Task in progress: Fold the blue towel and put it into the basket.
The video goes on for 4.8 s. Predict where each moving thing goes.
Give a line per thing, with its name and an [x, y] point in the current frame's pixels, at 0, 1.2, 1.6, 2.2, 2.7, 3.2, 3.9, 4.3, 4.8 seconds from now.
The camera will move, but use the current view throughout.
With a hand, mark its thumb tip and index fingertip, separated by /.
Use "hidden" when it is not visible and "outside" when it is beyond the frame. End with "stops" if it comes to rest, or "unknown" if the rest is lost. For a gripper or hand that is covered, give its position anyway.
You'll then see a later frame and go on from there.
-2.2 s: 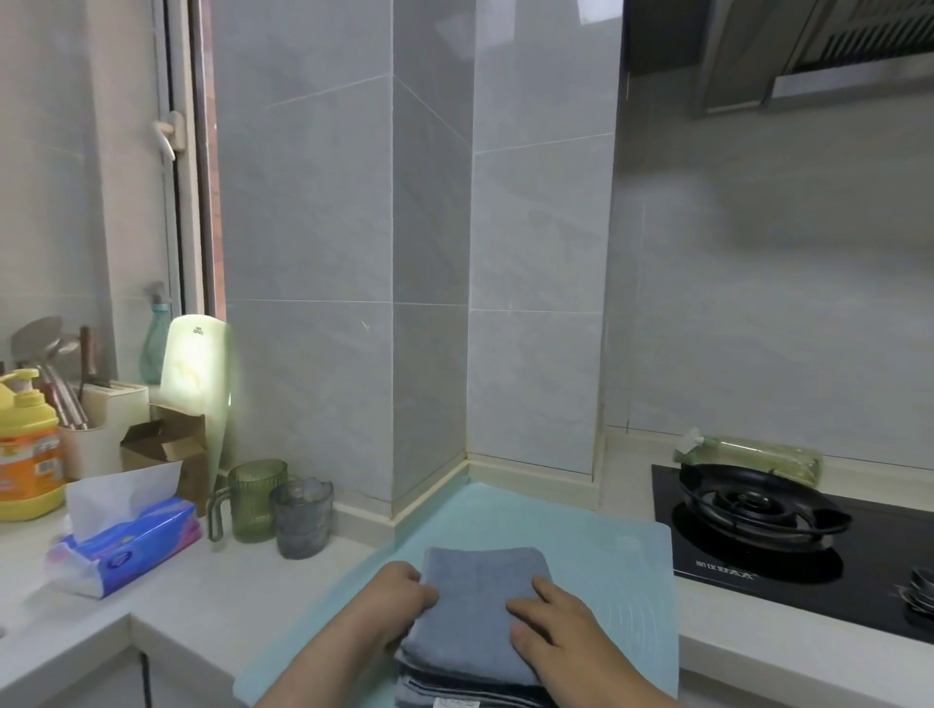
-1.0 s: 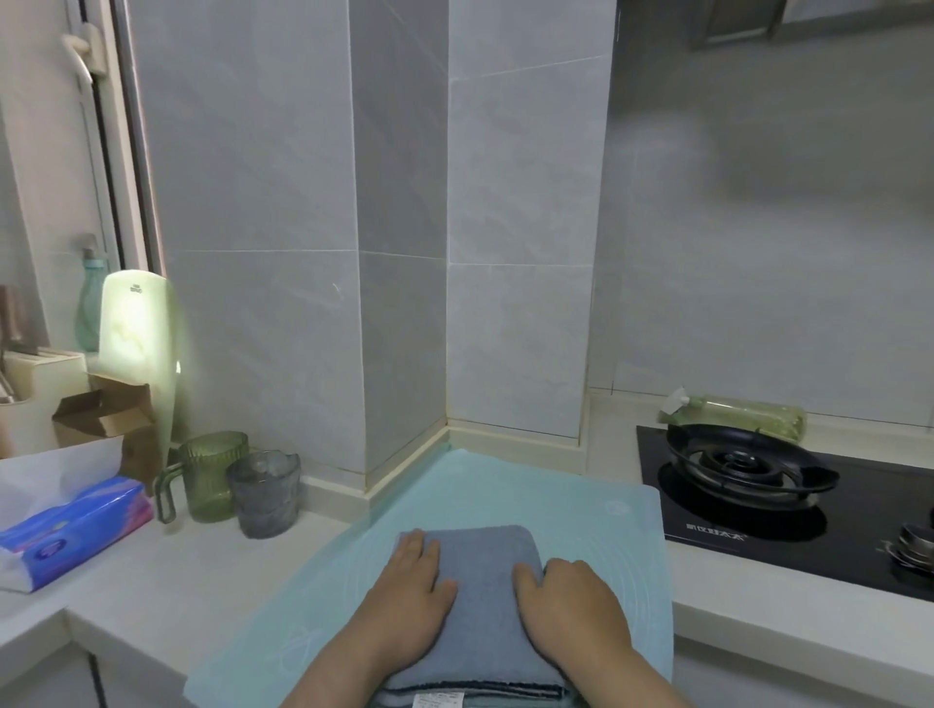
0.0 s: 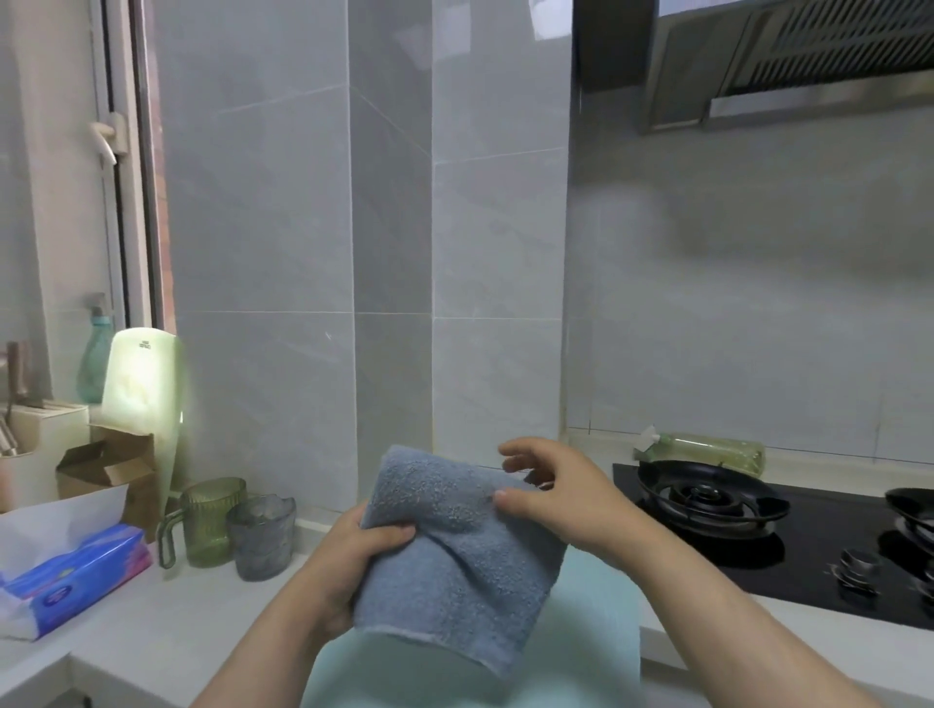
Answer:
blue towel: [460, 555] [477, 644] [479, 657] [480, 674] [479, 681] [478, 685] [468, 622] stops
left hand: [424, 544]/[422, 516] [398, 659]/[422, 622] [403, 657]/[428, 603] [384, 669]/[418, 650] [431, 644]/[400, 645] [430, 700]/[413, 643] [427, 636]/[415, 588] [415, 547]/[413, 565] [415, 553]/[415, 571]
right hand: [493, 494]/[495, 446] [548, 668]/[534, 621] [562, 673]/[524, 629] [577, 687]/[548, 650] [549, 683]/[541, 684] [530, 696]/[540, 678] [525, 562]/[530, 556] [520, 556]/[527, 571] [526, 558]/[524, 584]

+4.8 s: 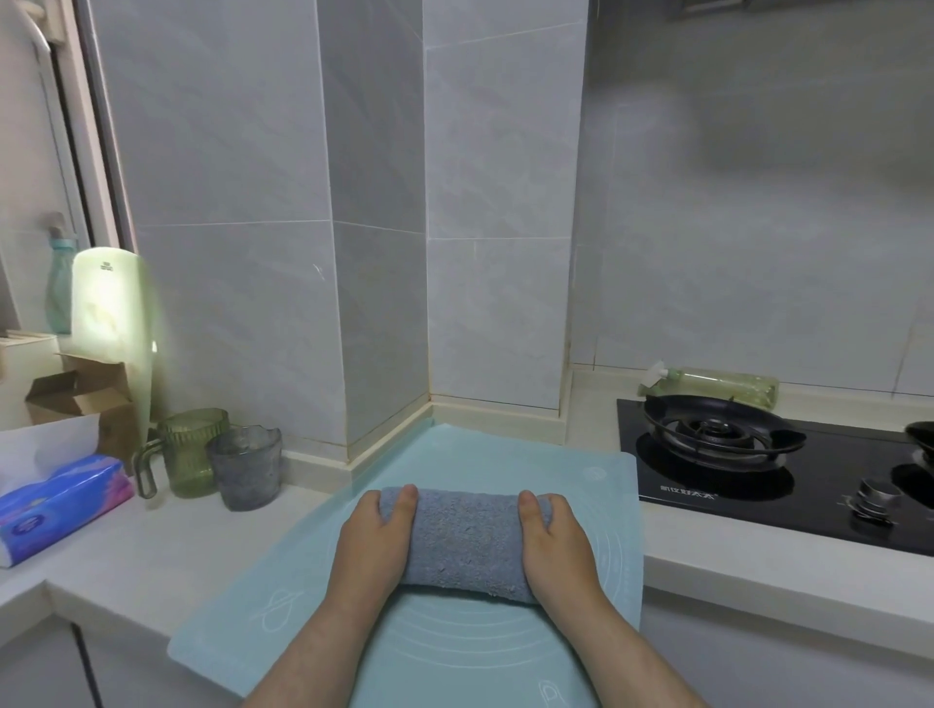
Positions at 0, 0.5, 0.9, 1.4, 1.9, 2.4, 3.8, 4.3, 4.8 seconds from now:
blue towel: [466, 543] [466, 541] [470, 530] [471, 529] [480, 483] [668, 356] outside outside outside
left hand: [407, 482]/[407, 500] [400, 519]/[414, 507] [406, 539]/[427, 507] [411, 537]/[399, 509] [423, 476]/[417, 478] [593, 341]/[581, 353] outside outside outside
right hand: [526, 487]/[524, 513] [519, 538]/[524, 496] [529, 514]/[540, 488] [523, 558]/[531, 496] [542, 510]/[538, 460] [763, 375]/[746, 338] outside outside outside

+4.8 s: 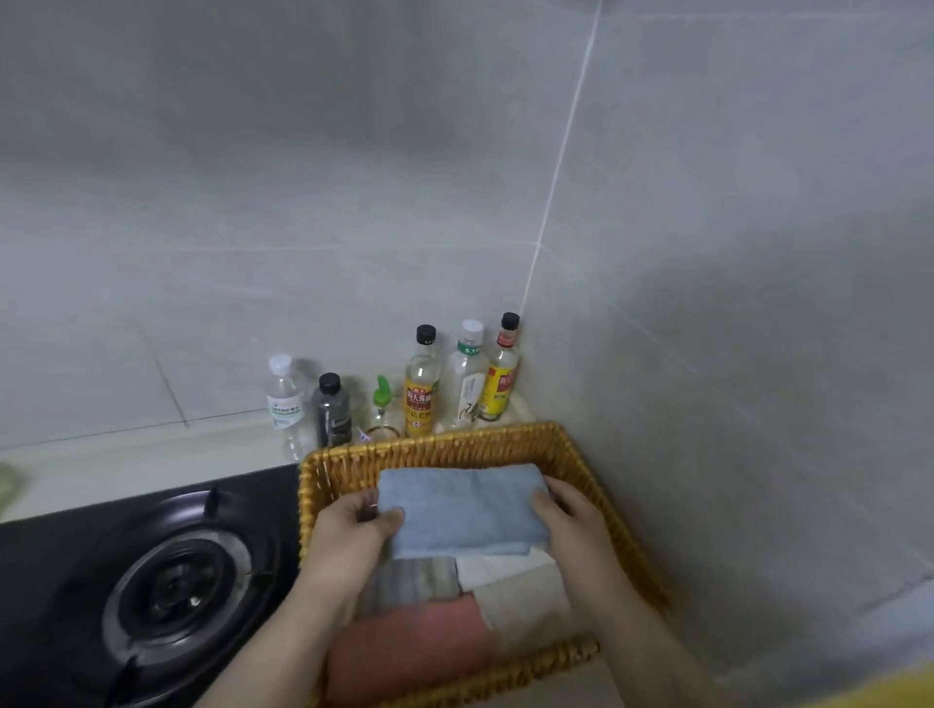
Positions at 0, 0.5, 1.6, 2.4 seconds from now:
blue towel: [461, 509] [459, 486] [460, 491] [458, 494]
left hand: [397, 513]/[402, 500] [408, 493]/[415, 482] [448, 501]/[426, 467] [442, 514]/[420, 481]
right hand: [530, 490]/[523, 478] [500, 489]/[494, 456] [480, 489]/[471, 454] [482, 507]/[477, 472]

